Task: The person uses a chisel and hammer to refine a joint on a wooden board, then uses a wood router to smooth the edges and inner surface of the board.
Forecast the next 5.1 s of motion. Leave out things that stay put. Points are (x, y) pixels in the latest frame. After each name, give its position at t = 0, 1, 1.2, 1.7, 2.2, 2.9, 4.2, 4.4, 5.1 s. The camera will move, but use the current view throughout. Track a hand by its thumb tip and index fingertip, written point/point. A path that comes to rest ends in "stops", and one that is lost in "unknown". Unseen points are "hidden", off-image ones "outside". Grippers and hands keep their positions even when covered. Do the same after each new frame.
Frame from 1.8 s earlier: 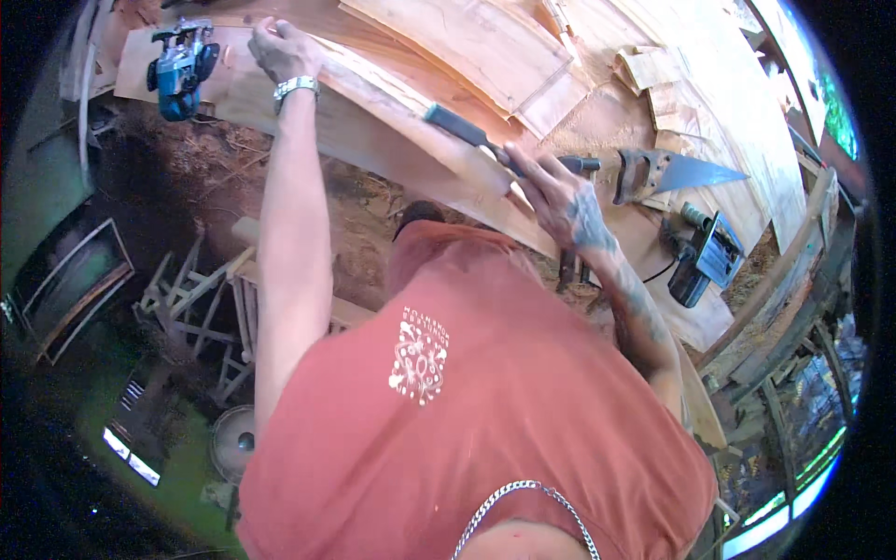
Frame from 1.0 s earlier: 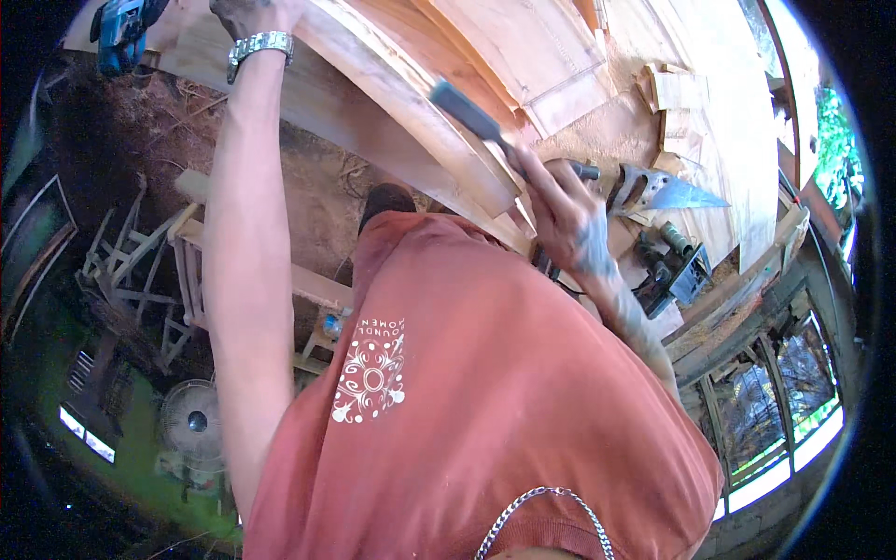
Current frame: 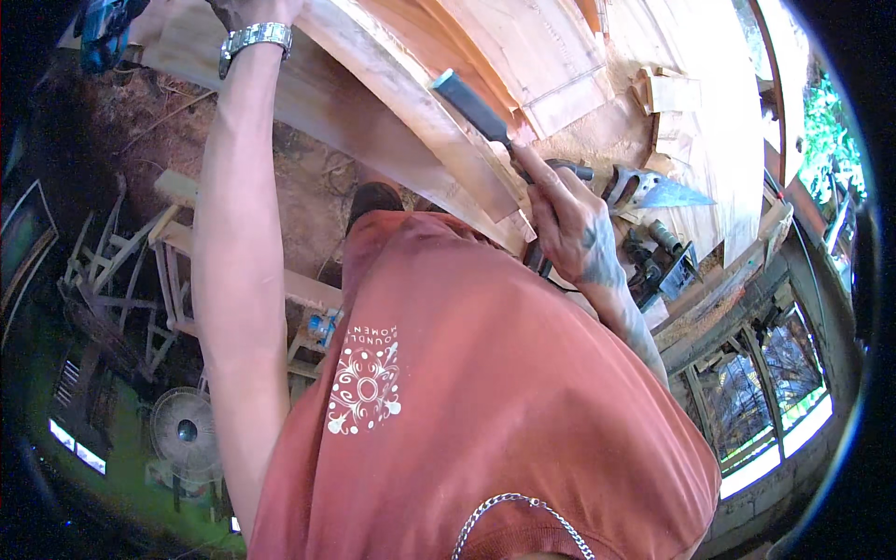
chisel with black and teal handle: (500, 134) (477, 119) (451, 93) (377, 6) (394, 20) (398, 18) (452, 89) (485, 129) (429, 21)
wooden board with tenons: (399, 91) (390, 82) (377, 74) (370, 53) (369, 49) (372, 48) (383, 61) (391, 69) (409, 66)
right hand: (539, 194)/(520, 149) (514, 191)/(495, 134) (502, 173)/(480, 116) (438, 86)/(407, 25) (432, 80)/(413, 33) (458, 109)/(433, 45) (498, 170)/(481, 116) (508, 186)/(494, 132) (463, 60)/(448, 8)

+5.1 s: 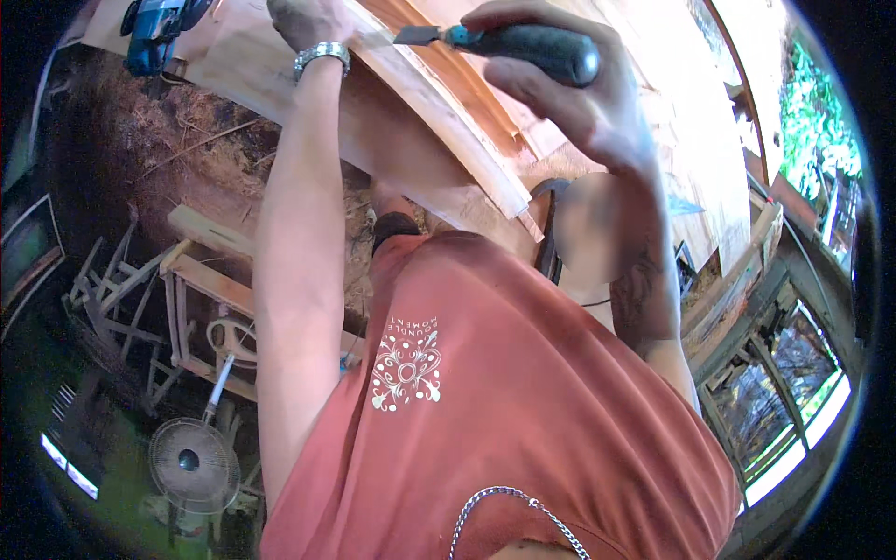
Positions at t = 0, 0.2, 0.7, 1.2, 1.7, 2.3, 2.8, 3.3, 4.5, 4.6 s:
chisel with black and teal handle: (469, 38) (472, 13) (572, 152) outside (557, 163) (508, 5) (567, 164) (503, 28) outside (482, 72)
right hand: (492, 58)/(478, 32) (411, 6)/(417, 21) (510, 121)/(519, 153) outside/(392, 4) (483, 125)/(480, 125) outside/(454, 15) (510, 126)/(501, 141) (442, 8)/(424, 36) (379, 21)/(388, 20) (422, 76)/(429, 80)

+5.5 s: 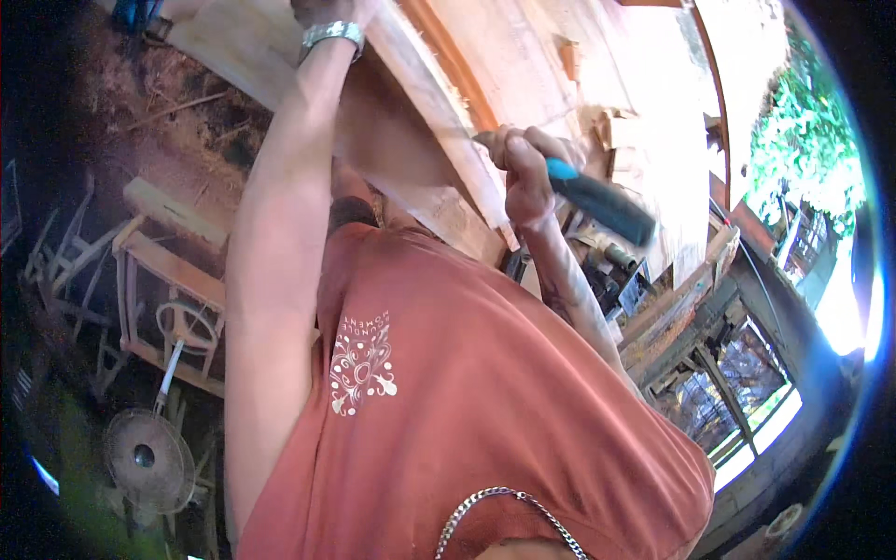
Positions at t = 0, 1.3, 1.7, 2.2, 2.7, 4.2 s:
chisel with black and teal handle: (563, 172) (532, 84) (574, 170) (611, 294) (552, 232) (550, 243)
wooden board with tenons: (434, 105) (438, 112) (437, 108) (408, 108) (473, 136) (384, 134)
left hand: outside outside outside outside (467, 202)/(488, 172) (270, 79)/(319, 46)
right hand: (494, 119)/(483, 135) (481, 58)/(472, 84) (524, 140)/(519, 169) (588, 263)/(575, 277) (536, 229)/(539, 237) (457, 224)/(449, 219)

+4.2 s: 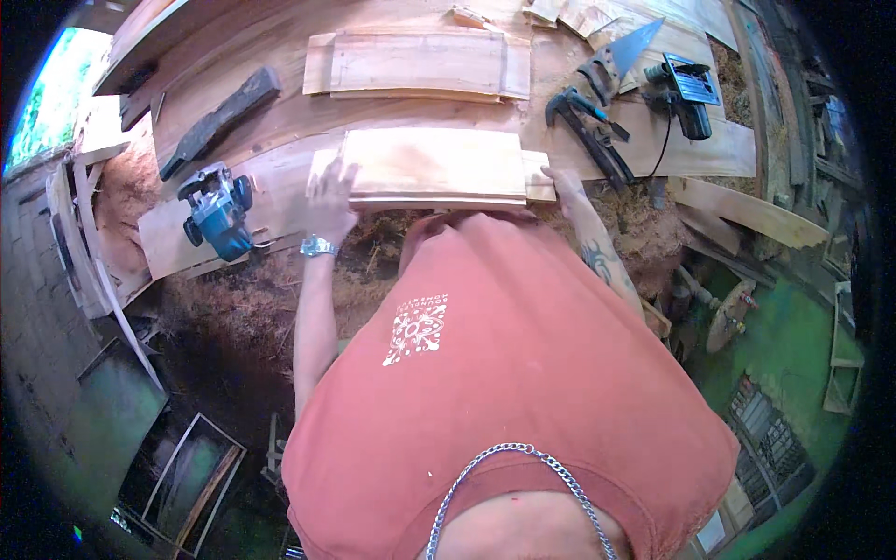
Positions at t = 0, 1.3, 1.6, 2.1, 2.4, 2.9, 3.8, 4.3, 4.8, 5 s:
blue wood router: (218, 213) (218, 213) (218, 213) (218, 213) (230, 214) (222, 200) (222, 229) (217, 243) (222, 235) (225, 212)
metal wrench: (617, 158) (617, 158) (617, 158) (617, 158) (617, 158) (617, 158) (617, 158) (613, 141) (601, 151) (437, 160)
left hand: (350, 205)/(351, 167) (423, 180)/(415, 177) (327, 229)/(326, 230) (196, 243)/(190, 245) (210, 208)/(219, 212) (196, 206)/(204, 209) (170, 235)/(180, 236) (162, 250)/(178, 250) (166, 241)/(184, 240) (168, 218)/(193, 222)
right hand: (538, 166)/(534, 169) (498, 187)/(498, 181) (492, 177)/(496, 175) (336, 158)/(347, 155) (257, 174)/(272, 174) (258, 170)/(267, 166) (427, 141)/(429, 137) (612, 148)/(614, 142) (597, 157)/(603, 153) (449, 168)/(448, 154)

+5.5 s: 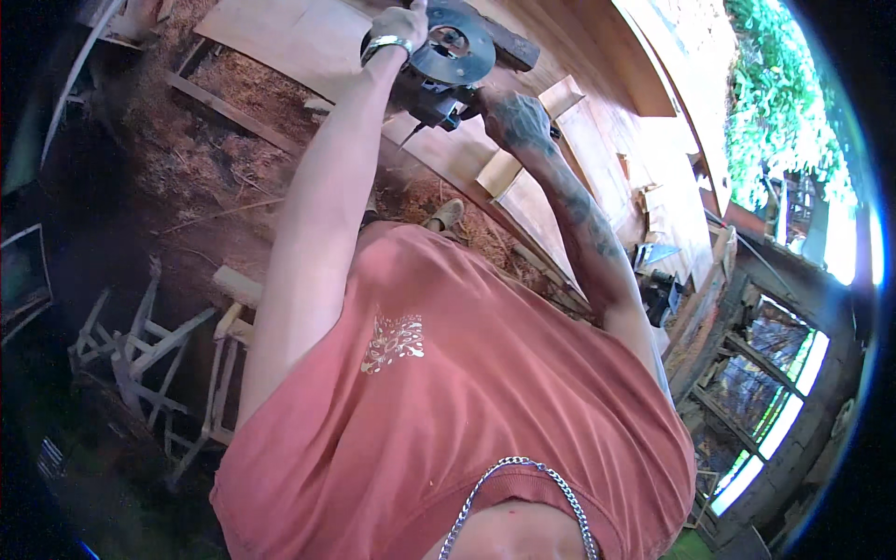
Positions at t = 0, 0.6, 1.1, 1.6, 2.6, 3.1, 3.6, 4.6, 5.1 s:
blue wood router: (445, 63) (450, 67) (448, 64) (440, 64) (443, 71) (440, 73) (436, 74) stops
metal wrench: (515, 112) (504, 110) (485, 113) (463, 110) outside outside outside outside outside
left hand: outside/(399, 26) outside/(417, 21) outside/(398, 28) (416, 3)/(392, 32) (399, 16)/(393, 47) (390, 22)/(390, 55) (386, 22)/(384, 55) (385, 37)/(379, 45) (385, 44)/(377, 43)
right hand: (489, 108)/(487, 105) (494, 114)/(493, 110) (481, 118)/(480, 115) (443, 104)/(457, 104) outside outside outside outside outside

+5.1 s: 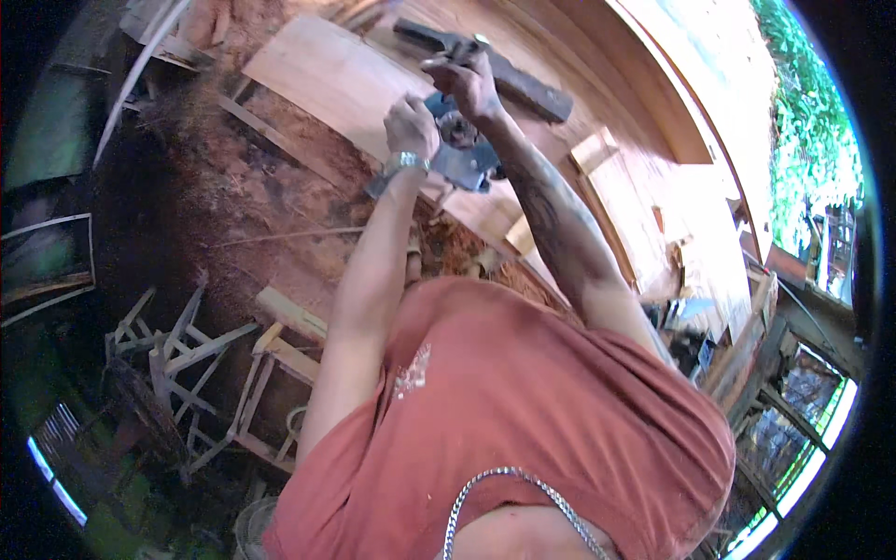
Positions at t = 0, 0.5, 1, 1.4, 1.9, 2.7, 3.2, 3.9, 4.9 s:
metal wrench: (463, 53) (542, 91) (552, 67) (501, 42) (547, 53) (446, 55) (564, 94) (465, 56) (580, 72)
right hand: (427, 64)/(435, 73) (515, 94)/(501, 92) (522, 44)/(518, 63) (459, 41)/(453, 60) (509, 39)/(505, 55) (446, 19)/(452, 44) (535, 74)/(537, 99) (478, 23)/(472, 37) (524, 68)/(518, 75)

